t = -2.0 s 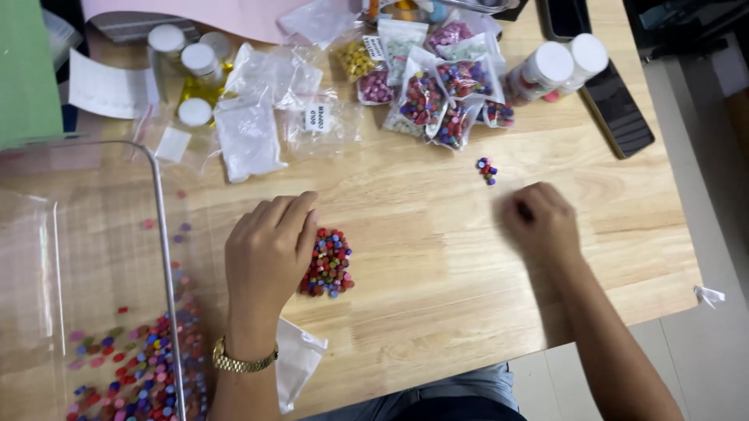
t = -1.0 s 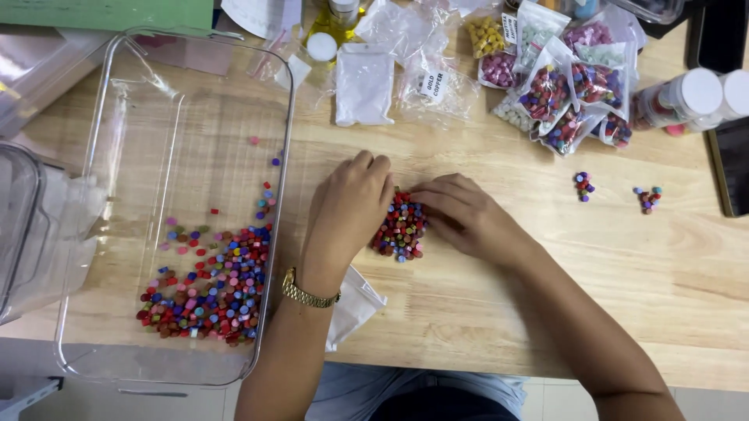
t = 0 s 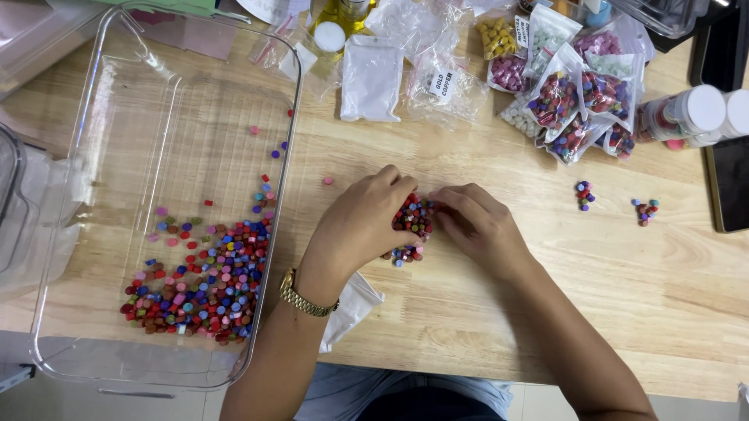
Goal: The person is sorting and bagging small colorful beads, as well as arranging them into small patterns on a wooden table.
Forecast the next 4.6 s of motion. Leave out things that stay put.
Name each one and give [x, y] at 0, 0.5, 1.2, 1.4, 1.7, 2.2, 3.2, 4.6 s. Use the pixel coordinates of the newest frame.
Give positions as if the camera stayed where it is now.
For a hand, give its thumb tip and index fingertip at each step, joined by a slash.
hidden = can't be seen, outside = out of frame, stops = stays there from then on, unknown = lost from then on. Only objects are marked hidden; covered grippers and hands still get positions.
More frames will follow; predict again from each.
small bunch of mostly red beads: hidden hidden [474, 203] hidden hidden hidden [470, 211] [528, 231]
right hand: [438, 213]/[433, 194] [457, 210]/[454, 194] [463, 204]/[463, 191] [438, 216]/[435, 201] [435, 206]/[431, 204] [429, 234]/[427, 228] [466, 202]/[463, 197] [512, 219]/[516, 214]

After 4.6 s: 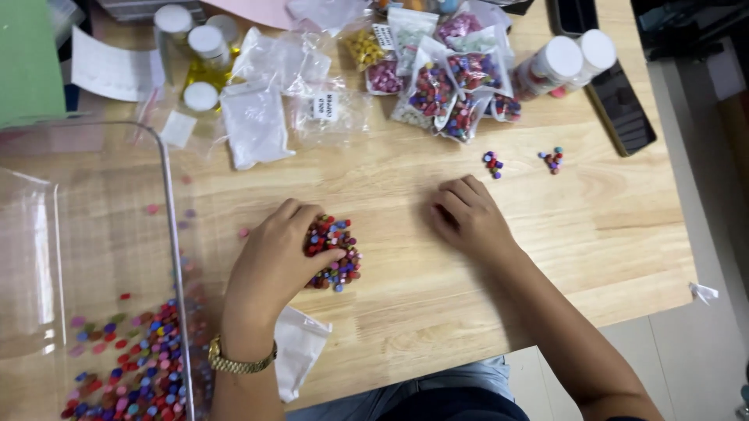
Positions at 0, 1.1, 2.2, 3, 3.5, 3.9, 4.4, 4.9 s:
small bunch of mostly red beads: [447, 215] [590, 162] stops
left hand: [339, 257]/[321, 217] [338, 253]/[325, 222] [324, 243]/[319, 222] stops
right hand: [431, 208]/[433, 203] [444, 220]/[450, 215] [356, 263]/[346, 250] [358, 269]/[356, 257] [349, 266]/[342, 254] [377, 256]/[375, 243] [345, 266]/[339, 258] [397, 227]/[395, 218]

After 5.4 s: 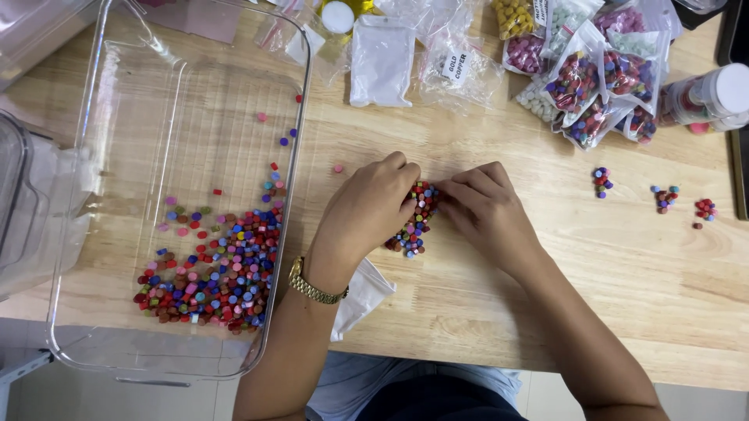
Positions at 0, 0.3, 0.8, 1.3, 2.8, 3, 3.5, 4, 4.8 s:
small bunch of red, pink and brown beads: hidden hidden hidden [472, 227] [655, 245] [699, 253] [677, 255] stops
left hand: [411, 198]/[412, 181] [411, 200]/[411, 181] [411, 200]/[411, 183] [412, 203]/[413, 185] [414, 201]/[417, 183] [414, 199]/[417, 182] [407, 198]/[414, 182] [405, 193]/[408, 180] [393, 179]/[401, 182]
right hand: [441, 202]/[442, 186] [448, 195]/[447, 184] [448, 191]/[447, 183] [461, 206]/[455, 190] [644, 231]/[644, 238] [690, 241]/[688, 247] [454, 226]/[456, 214] [429, 209]/[430, 199] [427, 200]/[424, 191]

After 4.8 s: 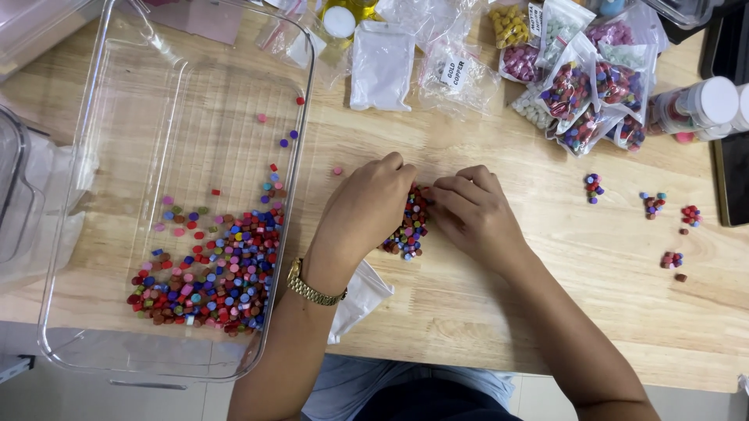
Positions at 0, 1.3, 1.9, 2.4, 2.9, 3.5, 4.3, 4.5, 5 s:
small bunch of red, green and blue beads: hidden hidden hidden [486, 194] [471, 177] [471, 177] [495, 179] [526, 217] [617, 252]
right hand: [431, 204]/[428, 195] [452, 189]/[450, 181] [428, 193]/[426, 186] [471, 179]/[464, 173] [427, 222]/[424, 215] [422, 219]/[422, 206] [481, 169]/[486, 168] [515, 203]/[521, 205] [608, 235]/[615, 238]

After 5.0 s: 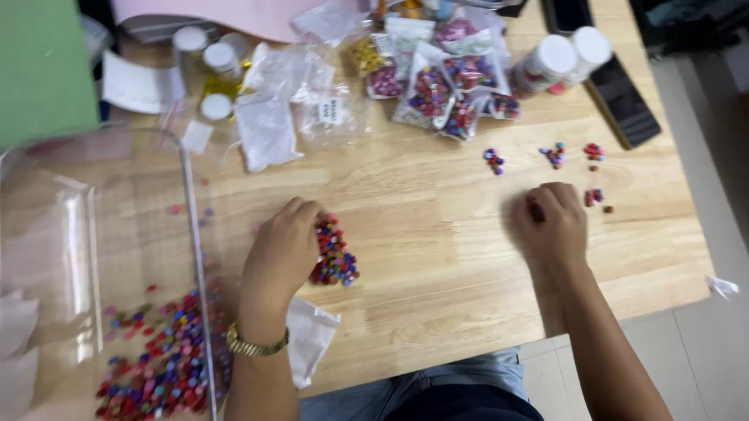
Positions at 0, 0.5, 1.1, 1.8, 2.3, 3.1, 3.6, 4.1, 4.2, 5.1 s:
left hand: [311, 225]/[324, 221] [307, 221]/[312, 223] [317, 221]/[316, 224] [287, 227]/[296, 227] [291, 227]/[296, 228] [292, 226]/[297, 225] [289, 226]/[296, 226] [287, 226]/[293, 223] [282, 227]/[287, 224] [274, 225]/[282, 222]
right hand: [525, 198]/[530, 199] [339, 222]/[324, 214] [350, 214]/[341, 202] [319, 225]/[306, 222] [325, 213]/[318, 210] [345, 204]/[339, 198] [326, 227]/[319, 235] [344, 204]/[331, 207] [325, 222]/[311, 228] [310, 228]/[309, 227]

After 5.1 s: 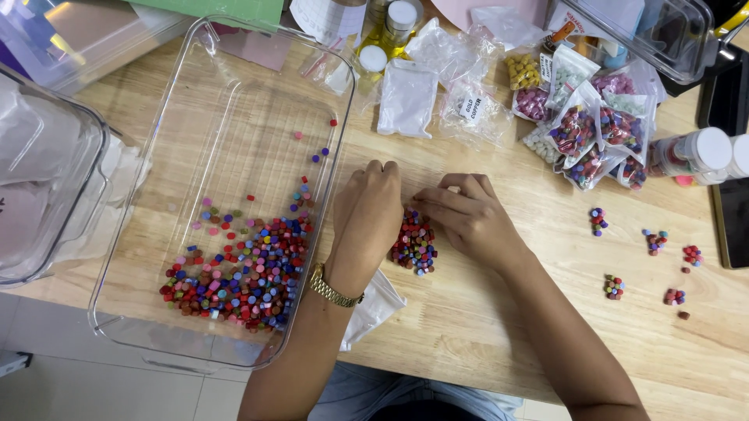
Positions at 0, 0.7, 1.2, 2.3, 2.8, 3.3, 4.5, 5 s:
small bunch of red and pink beads: hidden [468, 188] [523, 197] [540, 209] stops
few red, brown and blue beads: hidden hidden hidden [437, 220] [439, 215] [461, 204] stops
right hand: [422, 209]/[419, 207] [484, 197]/[474, 189] [504, 188]/[512, 188] [438, 226]/[435, 214] [452, 239]/[449, 219] [466, 248]/[461, 231] [431, 264]/[433, 218] [428, 264]/[431, 214]

